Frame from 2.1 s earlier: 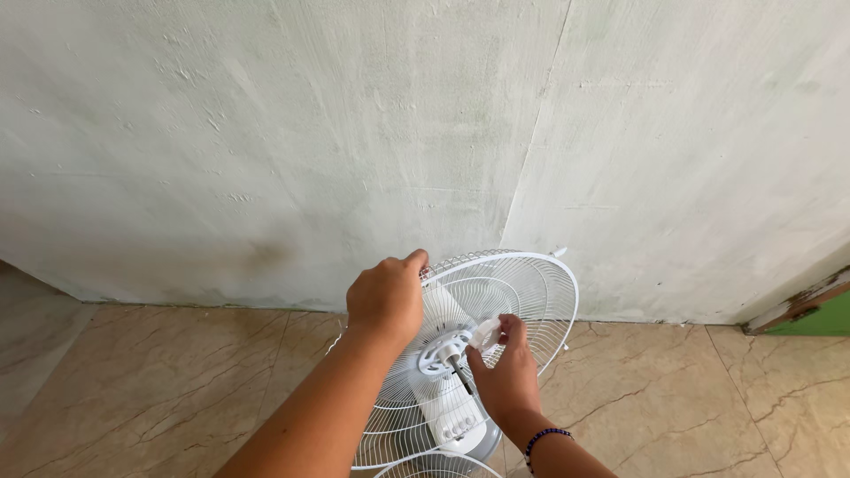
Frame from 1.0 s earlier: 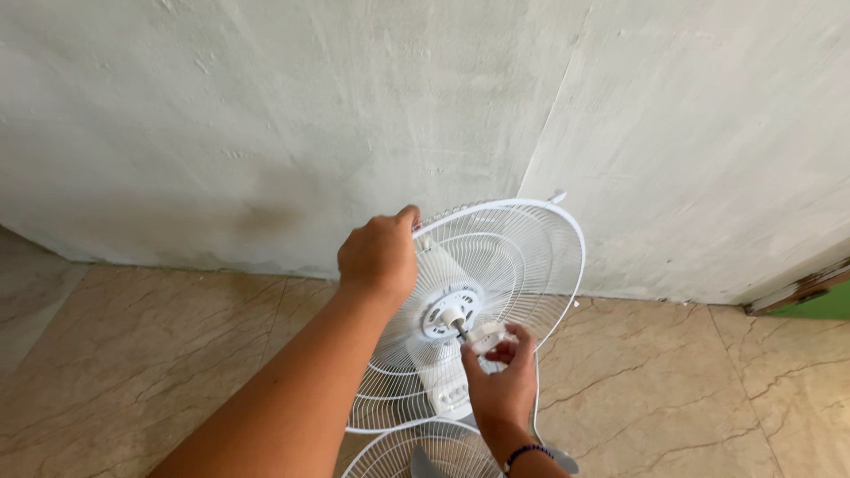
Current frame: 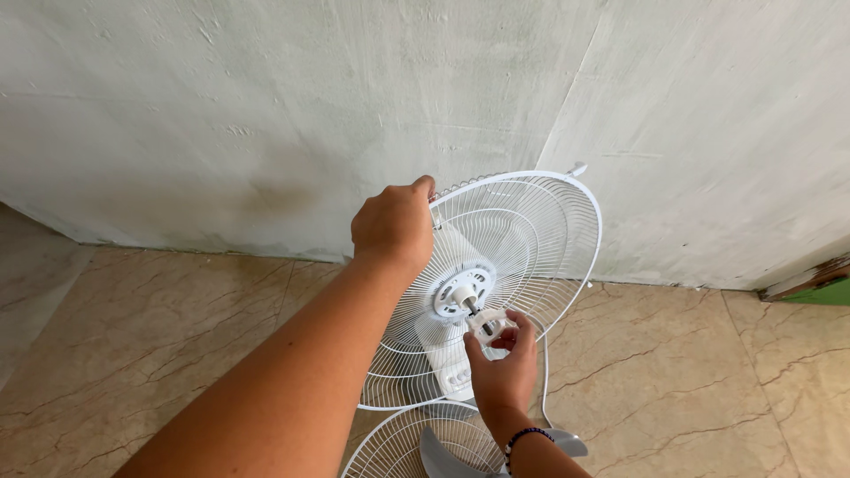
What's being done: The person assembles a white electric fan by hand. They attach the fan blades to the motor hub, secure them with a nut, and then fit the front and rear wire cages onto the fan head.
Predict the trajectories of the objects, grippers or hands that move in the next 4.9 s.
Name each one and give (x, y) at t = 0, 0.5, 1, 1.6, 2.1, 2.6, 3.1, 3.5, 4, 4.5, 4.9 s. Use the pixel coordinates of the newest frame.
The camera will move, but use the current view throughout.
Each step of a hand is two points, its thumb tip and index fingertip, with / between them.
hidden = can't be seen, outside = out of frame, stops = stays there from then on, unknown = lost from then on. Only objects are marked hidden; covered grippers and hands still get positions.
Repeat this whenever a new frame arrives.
white plastic lock nut: (489, 328) (484, 324) (473, 305) (472, 303) (471, 302) (468, 300) stops
right hand: (466, 340)/(506, 315) (462, 326)/(499, 320) (455, 316)/(493, 312) (456, 306)/(490, 307) (455, 310)/(489, 307) (441, 322)/(480, 316) (436, 353)/(467, 327) (439, 362)/(466, 336) (456, 354)/(499, 303) (463, 372)/(450, 343) (461, 384)/(435, 360)

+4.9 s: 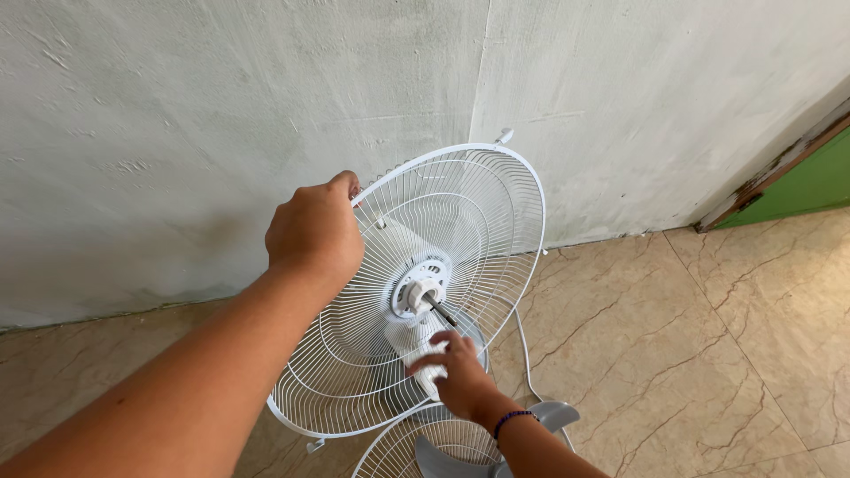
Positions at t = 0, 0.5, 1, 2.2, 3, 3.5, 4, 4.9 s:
left hand: (335, 221)/(348, 198) (336, 223)/(349, 199) (338, 210)/(353, 196) (338, 214)/(349, 195) (341, 216)/(352, 193) (333, 225)/(354, 199) (382, 212)/(361, 211) (366, 205)/(413, 161)
right hand: (439, 385)/(407, 369) (455, 364)/(448, 290) (459, 345)/(442, 276) (470, 321)/(440, 273) (447, 251)/(450, 265) (417, 276)/(442, 280) (407, 290)/(441, 285) (419, 279)/(431, 299)

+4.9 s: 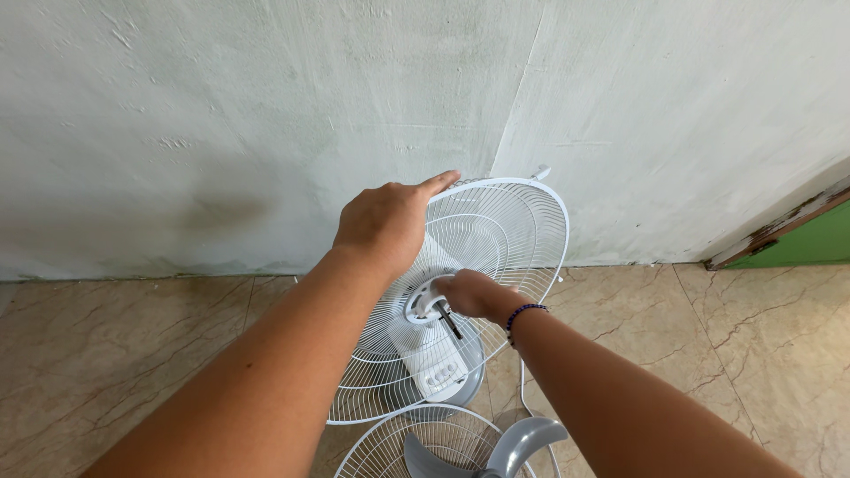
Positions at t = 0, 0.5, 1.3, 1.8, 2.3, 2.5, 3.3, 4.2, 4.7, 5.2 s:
white rear wire fan cage: (432, 297) (436, 293) (431, 283) (410, 268) stops
white plastic lock nut: (432, 301) (436, 299) (434, 293) (438, 282) stops
grey three-blade fan propeller: (491, 471) (491, 471) (491, 471) (491, 471) (491, 471) (491, 471) (495, 469) (482, 459) (509, 467) (538, 433)
left hand: (401, 209)/(452, 172) (395, 208)/(448, 173) (383, 213)/(444, 176) (439, 236)/(464, 194) (491, 347)/(497, 299) (482, 375)/(477, 335) outside (475, 477)/(465, 451) (471, 446)/(462, 431) (516, 446)/(514, 438)
right hand: (435, 284)/(443, 305) (453, 281)/(441, 305) (454, 288)/(443, 309) (470, 273)/(477, 292) (495, 295)/(496, 283) (521, 314)/(523, 300) outside/(494, 449) (481, 473)/(486, 436) outside/(520, 445) (517, 457)/(554, 425)

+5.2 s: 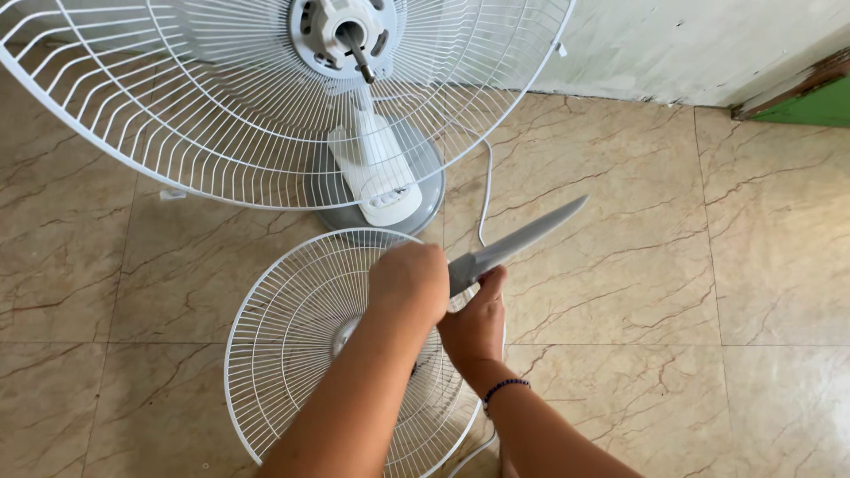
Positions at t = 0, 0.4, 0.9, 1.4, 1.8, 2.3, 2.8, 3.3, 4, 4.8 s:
grey three-blade fan propeller: (461, 272) (454, 286) (457, 260) (461, 260) (468, 268) (480, 245) (489, 223) (489, 201) (486, 186) (467, 162)
left hand: (426, 279)/(427, 272) (435, 302)/(437, 298) (446, 263)/(441, 261) (451, 253)/(442, 266) (461, 255)/(446, 271) (468, 231)/(459, 244) (474, 209)/(452, 230) (473, 183)/(447, 212) (469, 167)/(440, 196) (452, 145)/(431, 164)
right hand: (428, 296)/(484, 268) (428, 306)/(459, 271) (420, 288)/(469, 236) (428, 292)/(478, 231) (438, 300)/(483, 238) (443, 279)/(498, 212) (449, 258)/(481, 203) (456, 240)/(512, 159) (445, 219)/(493, 167) (427, 203)/(466, 166)

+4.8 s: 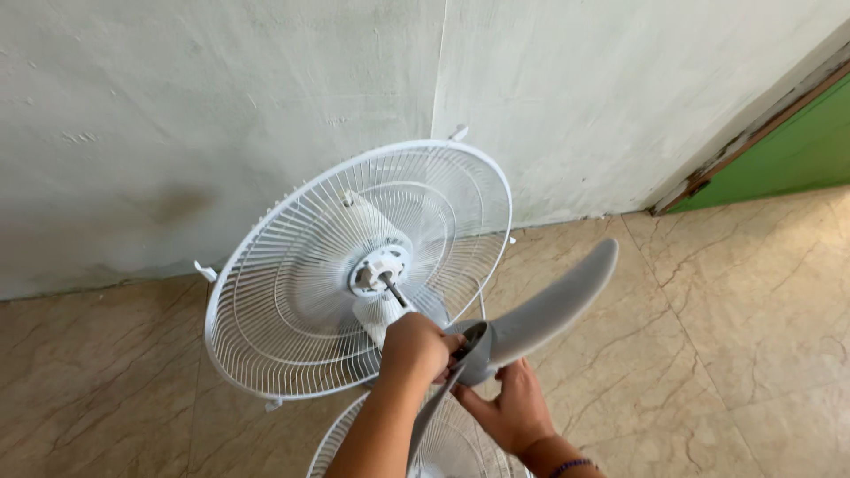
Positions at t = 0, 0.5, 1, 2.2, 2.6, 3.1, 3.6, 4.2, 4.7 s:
white rear wire fan cage: (365, 270) (365, 270) (365, 270) (391, 259) (395, 249) (392, 252) (388, 247) (385, 251) (398, 266)
grey three-blade fan propeller: (474, 352) (466, 352) (415, 323) (398, 325) (392, 326) (387, 325) (370, 301) (371, 300) (385, 301)
white fan motor head on stand: (361, 228) (361, 228) (361, 228) (320, 211) (316, 217) (316, 213) (315, 212) (318, 214) (321, 237)
left hand: (459, 338)/(448, 354) (412, 355)/(411, 361) (412, 245)/(413, 246) (396, 164)/(417, 159) (392, 153)/(415, 160) (384, 188)/(425, 164) (388, 181)/(424, 160) (390, 183)/(431, 164) (411, 188)/(439, 159)
right hand: (456, 390)/(473, 347) (454, 387)/(478, 353) (395, 353)/(427, 322) (378, 349)/(408, 316) (373, 350)/(402, 313) (359, 343)/(407, 309) (346, 324)/(394, 282) (350, 321)/(393, 282) (363, 324)/(401, 276)

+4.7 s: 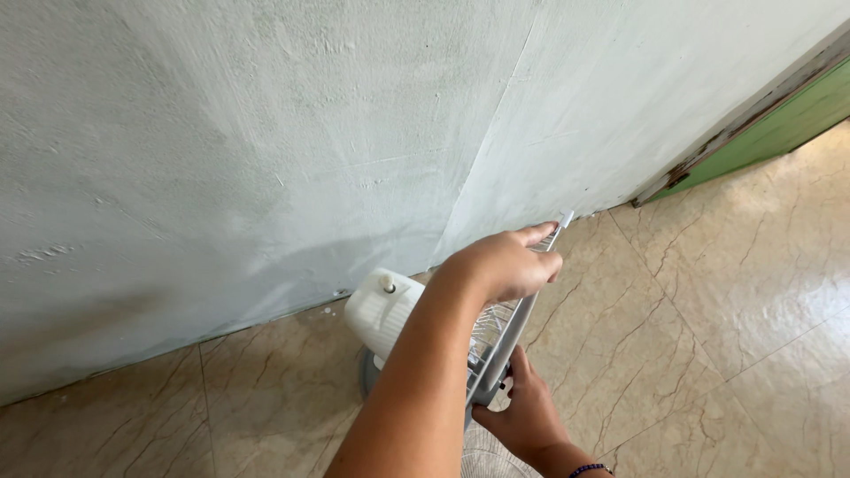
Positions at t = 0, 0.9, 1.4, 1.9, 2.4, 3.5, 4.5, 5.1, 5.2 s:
white rear wire fan cage: (489, 332) (497, 372) (482, 368) (502, 351) (483, 357) (480, 367) (475, 364) (463, 371) (458, 370)
grey three-blade fan propeller: (489, 376) (508, 369) (508, 369) (510, 358) (557, 404) (536, 401) (491, 383) (484, 381) (482, 382)
white fan motor head on stand: (385, 308) (381, 342) (383, 339) (387, 322) (371, 306) (373, 305) (432, 353) (419, 355) (420, 361)
left hand: (552, 271)/(556, 226) (540, 237)/(512, 204) (540, 242)/(521, 202) (550, 231)/(523, 194) (543, 242)/(520, 187) (553, 235)/(541, 208) (562, 252)/(549, 224) (561, 256)/(549, 230) (536, 261)/(538, 239)
right hand: (474, 407)/(497, 343) (498, 392)/(492, 350) (501, 385)/(498, 345) (492, 379)/(492, 345) (526, 429)/(528, 407) (509, 415)/(509, 412) (478, 414)/(510, 344) (471, 419)/(506, 346) (467, 423)/(500, 353)

